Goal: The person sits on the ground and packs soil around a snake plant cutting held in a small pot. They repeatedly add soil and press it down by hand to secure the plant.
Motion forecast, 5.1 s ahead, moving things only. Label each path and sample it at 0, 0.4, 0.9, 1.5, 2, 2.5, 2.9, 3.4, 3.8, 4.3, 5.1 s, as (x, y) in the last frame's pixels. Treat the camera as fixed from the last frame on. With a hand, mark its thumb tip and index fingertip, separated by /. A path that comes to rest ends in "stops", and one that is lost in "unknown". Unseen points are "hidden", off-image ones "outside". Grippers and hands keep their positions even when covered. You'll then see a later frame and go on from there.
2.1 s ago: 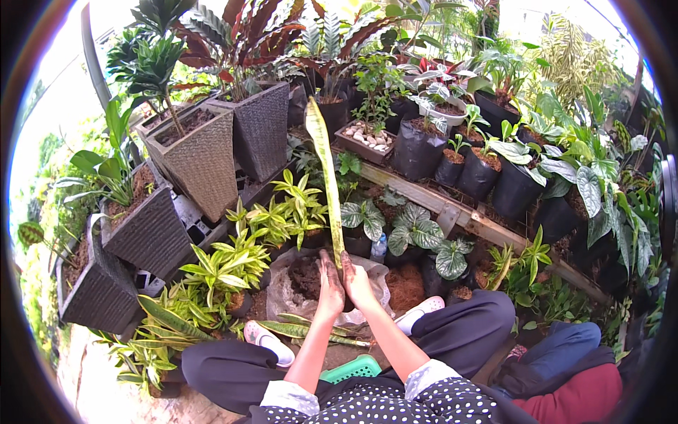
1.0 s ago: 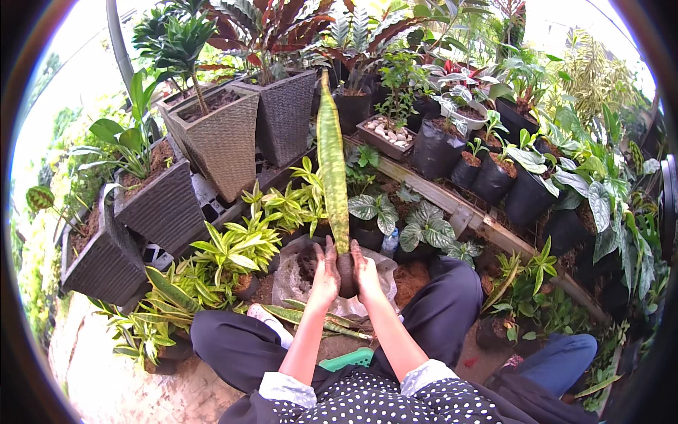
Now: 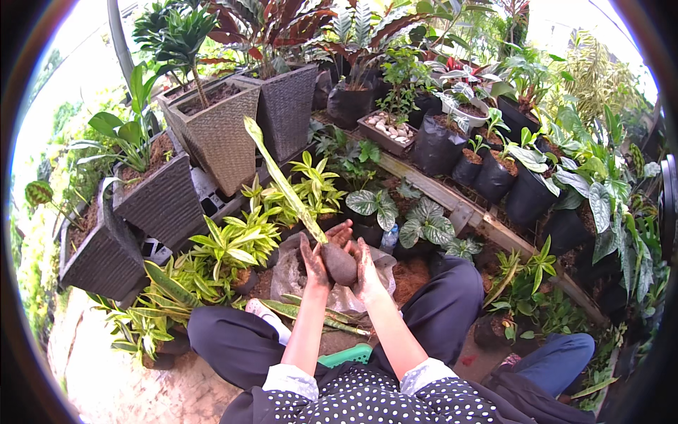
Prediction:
snake plant cutting with soil ball: (299, 208) (320, 193) (345, 197) (313, 198) (323, 198) (325, 216) (329, 217) (323, 223) (319, 211) (290, 196) (292, 196)
left hand: (299, 233)/(337, 228) (319, 247)/(340, 238) (321, 246)/(332, 225) (331, 239)/(345, 243) (319, 249)/(340, 242) (318, 255)/(339, 253) (324, 248)/(346, 243) (317, 251)/(340, 250) (323, 236)/(343, 240) (316, 219)/(327, 222) (319, 229)/(331, 235)
right hand: (361, 241)/(344, 242) (353, 247)/(350, 237) (361, 252)/(347, 244) (358, 250)/(372, 221) (324, 260)/(349, 225) (328, 261)/(350, 225) (326, 263)/(343, 224) (323, 270)/(337, 233) (360, 260)/(364, 239) (369, 258)/(343, 247) (359, 265)/(342, 266)

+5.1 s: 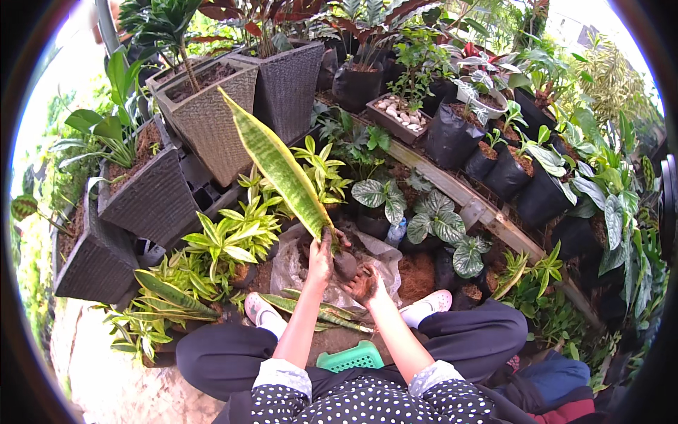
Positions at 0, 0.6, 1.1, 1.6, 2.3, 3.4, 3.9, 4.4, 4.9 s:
snake plant cutting with soil ball: (295, 189) (293, 231) (246, 246) (246, 248) (256, 245) (283, 197) (291, 184) (296, 205) (293, 182)
small clump of dark soil: hidden hidden hidden hidden hidden hidden (355, 225) (366, 213) (366, 194)
left hand: (325, 228)/(338, 234) (306, 253)/(307, 253) (269, 259)/(270, 259) (271, 262)/(270, 260) (280, 259)/(280, 257) (300, 205)/(305, 202) (304, 200)/(325, 205) (302, 213)/(316, 224) (293, 204)/(305, 215)
right hand: (366, 262)/(347, 263) (339, 271)/(328, 279) (308, 283)/(311, 276) (313, 287)/(310, 283) (320, 266)/(315, 259) (353, 221)/(338, 220) (363, 214)/(349, 211) (366, 202)/(357, 197) (365, 193)/(359, 189)

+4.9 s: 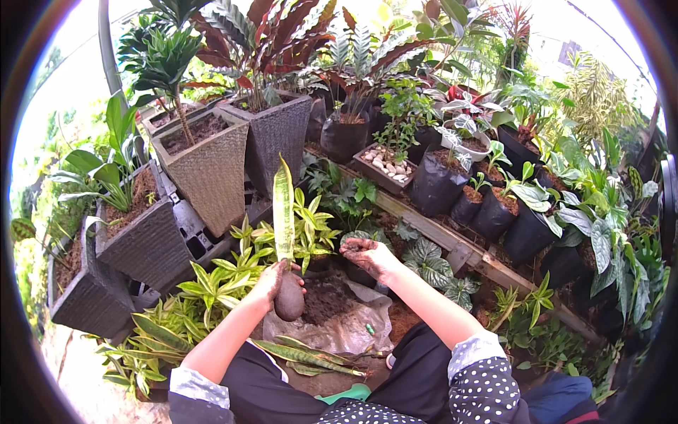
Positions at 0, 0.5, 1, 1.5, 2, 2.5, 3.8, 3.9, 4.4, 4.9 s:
small clump of dark soil: (354, 248) (344, 252) (341, 256) (341, 253) (342, 252) (344, 251) (352, 263) (351, 262) (348, 259) (351, 250)
right hand: (353, 248)/(347, 243) (350, 242)/(340, 243) (351, 248)/(339, 247) (348, 260)/(338, 245) (354, 258)/(339, 241) (349, 253)/(341, 242) (358, 252)/(355, 256) (356, 249)/(354, 255) (347, 252)/(340, 246) (356, 252)/(343, 238)

